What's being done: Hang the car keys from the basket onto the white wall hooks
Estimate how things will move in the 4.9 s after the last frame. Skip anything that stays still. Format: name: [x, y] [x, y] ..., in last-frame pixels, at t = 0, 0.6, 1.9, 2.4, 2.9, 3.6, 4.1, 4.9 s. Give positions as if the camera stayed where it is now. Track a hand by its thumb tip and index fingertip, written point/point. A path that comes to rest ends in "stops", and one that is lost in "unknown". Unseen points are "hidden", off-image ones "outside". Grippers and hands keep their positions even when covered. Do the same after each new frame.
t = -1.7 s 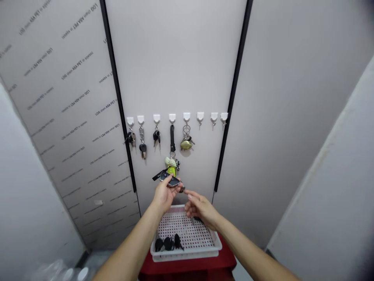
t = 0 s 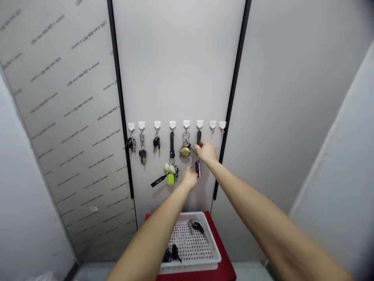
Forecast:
black-headed keys on ring: [196, 226] [191, 225] [198, 179] [212, 139] [211, 142] stops
bunch of black car keys: [172, 254] [172, 254] [172, 254] [172, 254] [172, 254] [173, 242] [211, 168] [222, 140]
right hand: [196, 145]/[197, 148] [194, 218]/[192, 213] [203, 172]/[202, 173] [218, 132]/[218, 132] unknown

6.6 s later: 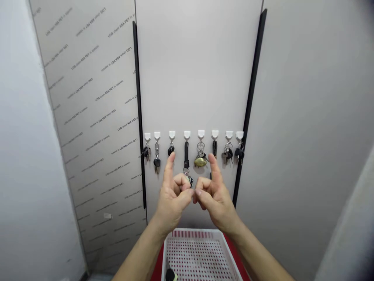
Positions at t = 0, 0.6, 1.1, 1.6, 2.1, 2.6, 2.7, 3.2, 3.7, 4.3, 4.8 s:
bunch of black and silver keys: [146, 152] [146, 152] [147, 149] hidden hidden hidden [152, 143] [152, 154] [152, 167] hidden hidden
black keys with metal clip: [157, 159] [157, 159] [157, 152] [154, 149] [147, 136] [153, 135] [152, 140] [154, 136] [159, 156] [193, 246] [189, 254]
small black key set: [171, 150] [171, 150] [171, 150] [173, 150] [170, 140] [164, 156] [173, 163] [176, 172] [191, 199] [202, 259] [202, 268]
left hand: [192, 188]/[172, 155] [185, 186]/[169, 161] [157, 153]/[141, 141] [148, 158]/[146, 143] [140, 140]/[144, 138] [144, 134]/[150, 133] [145, 138]/[150, 136] [147, 134]/[149, 134] [155, 154]/[160, 153] [187, 247]/[194, 240] [185, 261]/[190, 248]
right hand: [197, 190]/[210, 157] [193, 189]/[197, 163] [173, 156]/[176, 151] [173, 150]/[173, 154] [171, 131]/[170, 136] [168, 150]/[168, 154] [172, 156]/[173, 161] [176, 167]/[177, 171] [190, 191]/[191, 196] [208, 258]/[205, 262] [205, 202]/[199, 195]

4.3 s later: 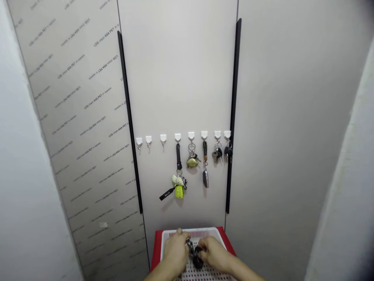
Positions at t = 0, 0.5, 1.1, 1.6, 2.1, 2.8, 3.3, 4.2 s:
black keys with metal clip: [190, 246] [187, 254] hidden hidden hidden hidden hidden hidden
small black key set: [198, 258] [198, 267] hidden hidden hidden hidden hidden hidden
keychain with green charm and black strap: [179, 181] [179, 181] [182, 180] [168, 162] [179, 187] [200, 239] [185, 249] [180, 250]
keychain with gold ornament: [192, 160] [192, 160] [192, 158] [197, 144] [204, 179] [207, 252] [220, 260] [220, 260]
car fob with leather strap: [205, 167] [205, 167] [205, 167] [205, 167] [205, 167] [205, 167] [205, 167] [214, 164]
black-headed keys on ring: [217, 153] [217, 153] [217, 153] [217, 153] [217, 153] [217, 153] [217, 153] [224, 146]
left hand: [183, 248]/[190, 240] [182, 262]/[187, 248] [180, 160]/[183, 162] [172, 137]/[173, 137] unknown
right hand: [204, 256]/[201, 261] [198, 201]/[192, 195] [196, 157]/[192, 153] [201, 133]/[197, 131] [205, 162]/[200, 160] [214, 252]/[205, 250] [228, 179]/[229, 170] [227, 148]/[228, 144]

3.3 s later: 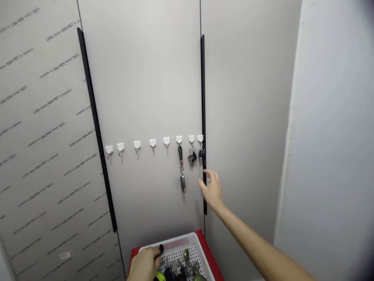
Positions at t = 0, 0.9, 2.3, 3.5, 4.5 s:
keychain with green charm and black strap: [159, 267] [152, 273] stops
car fob with leather strap: [182, 172] [185, 171] hidden hidden outside
black-headed keys on ring: [192, 157] [198, 150] [192, 178] hidden hidden
bunch of black car keys: [202, 155] [203, 150] [197, 179] hidden hidden
left hand: [160, 260]/[163, 259] [187, 167]/[189, 168] unknown
right hand: [201, 182]/[202, 173] [199, 152]/[200, 148] [195, 183]/[191, 177] [190, 262]/[190, 270] [172, 189]/[172, 219]

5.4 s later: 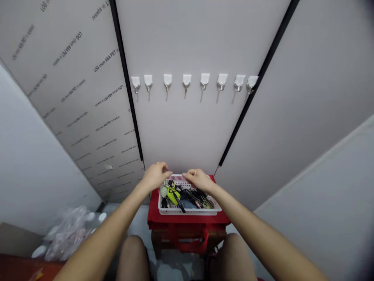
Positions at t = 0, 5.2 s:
left hand: [173, 173]/[169, 173] [181, 205]/[181, 194]
right hand: [182, 174]/[189, 181] [196, 196]/[187, 193]

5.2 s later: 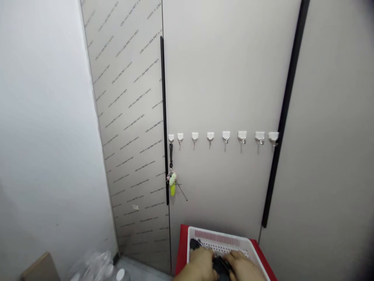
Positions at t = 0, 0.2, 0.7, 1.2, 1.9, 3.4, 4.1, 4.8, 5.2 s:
black keys with metal clip: hidden hidden hidden hidden hidden hidden [217, 260] [214, 251] [204, 220]
car fob with leather strap: [221, 268] [219, 264] [220, 266] [218, 254] [198, 209] [181, 168] stops
left hand: [216, 280]/[214, 262] [217, 275]/[216, 259] outside/[218, 260] [218, 278]/[216, 251] [201, 190]/[203, 197] unknown
right hand: [235, 272]/[222, 263] [232, 270]/[223, 262] [234, 269]/[224, 259] [230, 253]/[227, 252] [199, 188]/[203, 188] [195, 190]/[193, 188] [220, 265]/[215, 260] [218, 248]/[214, 248] [203, 208]/[199, 207]

